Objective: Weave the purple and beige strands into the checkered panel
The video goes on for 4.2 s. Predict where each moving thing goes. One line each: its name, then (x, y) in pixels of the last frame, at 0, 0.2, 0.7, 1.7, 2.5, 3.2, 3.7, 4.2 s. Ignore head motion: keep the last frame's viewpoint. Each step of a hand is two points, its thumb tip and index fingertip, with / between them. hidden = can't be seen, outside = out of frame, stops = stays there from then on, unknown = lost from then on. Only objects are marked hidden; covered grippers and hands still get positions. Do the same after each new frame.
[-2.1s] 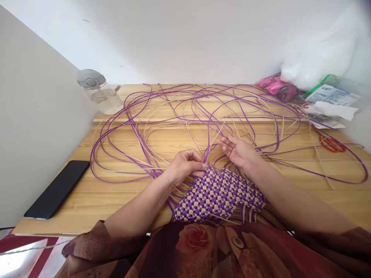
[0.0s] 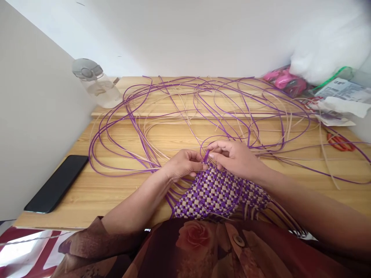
long purple weaving strand: (205, 164) (206, 166) (206, 160) (206, 159) (209, 166) (233, 149) hidden hidden
left hand: (212, 168)/(205, 166) (213, 167)/(207, 165) (213, 166)/(205, 166) (213, 167)/(207, 157) (212, 160)/(205, 163) stops
right hand: (213, 156)/(207, 152) (208, 156)/(206, 158) (211, 151)/(204, 154) (216, 154)/(216, 158) (215, 165)/(222, 172) (211, 157)/(208, 159) unknown

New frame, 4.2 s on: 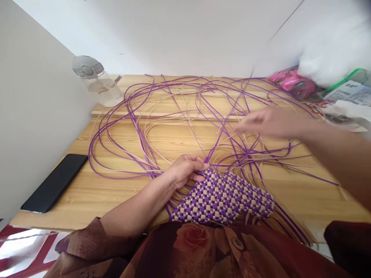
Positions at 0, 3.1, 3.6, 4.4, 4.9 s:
long purple weaving strand: hidden (198, 105) (195, 142) (179, 153) (179, 153)

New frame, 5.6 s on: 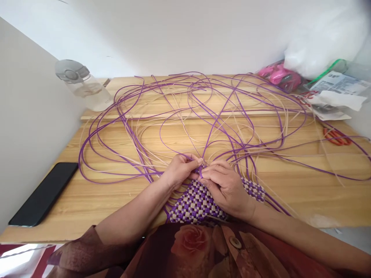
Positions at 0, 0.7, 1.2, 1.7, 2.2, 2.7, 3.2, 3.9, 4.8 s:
purple and beige checkered woven panel: (210, 198) (214, 194) (214, 195) (216, 194) (205, 192) (203, 194) (202, 191) (205, 186) (205, 186)
long purple weaving strand: (173, 150) (172, 147) (171, 148) (173, 145) (180, 143) hidden hidden hidden hidden
left hand: (207, 160)/(201, 165) (206, 158)/(201, 164) (206, 160)/(199, 166) (202, 153)/(200, 162) (203, 159)/(197, 165) (172, 136)/(172, 139) (166, 133)/(163, 125) (161, 135)/(164, 131) (154, 135)/(145, 127)
right hand: (204, 180)/(201, 182) (202, 148)/(207, 156) (203, 144)/(207, 149) (227, 130)/(222, 137) (211, 191)/(204, 179) (206, 213)/(200, 185) (207, 209)/(201, 184) (208, 207)/(202, 183) (209, 201)/(202, 182)

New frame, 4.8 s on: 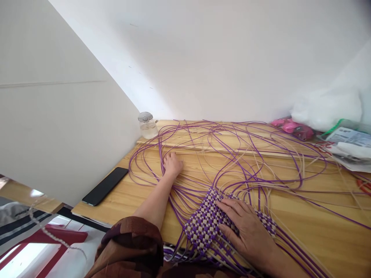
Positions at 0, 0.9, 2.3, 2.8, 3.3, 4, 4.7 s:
left hand: (180, 159)/(175, 153) (166, 135)/(159, 136) (183, 141)/(180, 143) unknown
right hand: (222, 225)/(216, 203) (221, 228)/(216, 204) (218, 230)/(216, 203) (221, 229)/(216, 202) (222, 232)/(217, 203) (208, 223)/(215, 204) (212, 216)/(208, 199)

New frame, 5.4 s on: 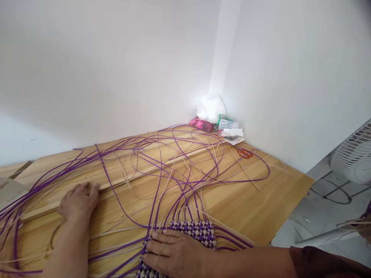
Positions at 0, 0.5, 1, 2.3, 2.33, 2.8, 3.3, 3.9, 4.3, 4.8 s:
purple and beige checkered woven panel: (174, 250) (174, 250) (174, 250) (170, 246) (170, 246) (169, 246) (169, 243) (171, 246) (176, 245) (174, 239)
left hand: (97, 182)/(87, 184) (97, 182)/(88, 184) (94, 183)/(90, 184) outside outside outside unknown
right hand: (157, 277)/(146, 258) outside/(145, 258) outside/(142, 260) outside/(143, 258) outside/(143, 258) outside/(143, 260) outside/(146, 257) outside/(146, 257) outside/(142, 275) (222, 265)/(198, 244)

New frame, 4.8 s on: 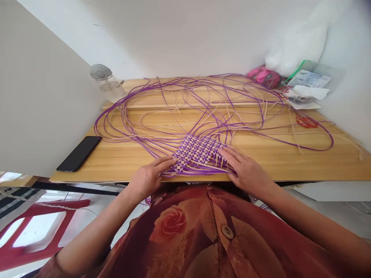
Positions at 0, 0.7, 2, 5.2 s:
left hand: (157, 174)/(175, 162) (192, 166)/(195, 146) (199, 136)/(195, 142) (201, 138)/(199, 141)
right hand: (230, 170)/(219, 150) (210, 158)/(201, 142) (205, 158)/(193, 156) (206, 116)/(212, 122)

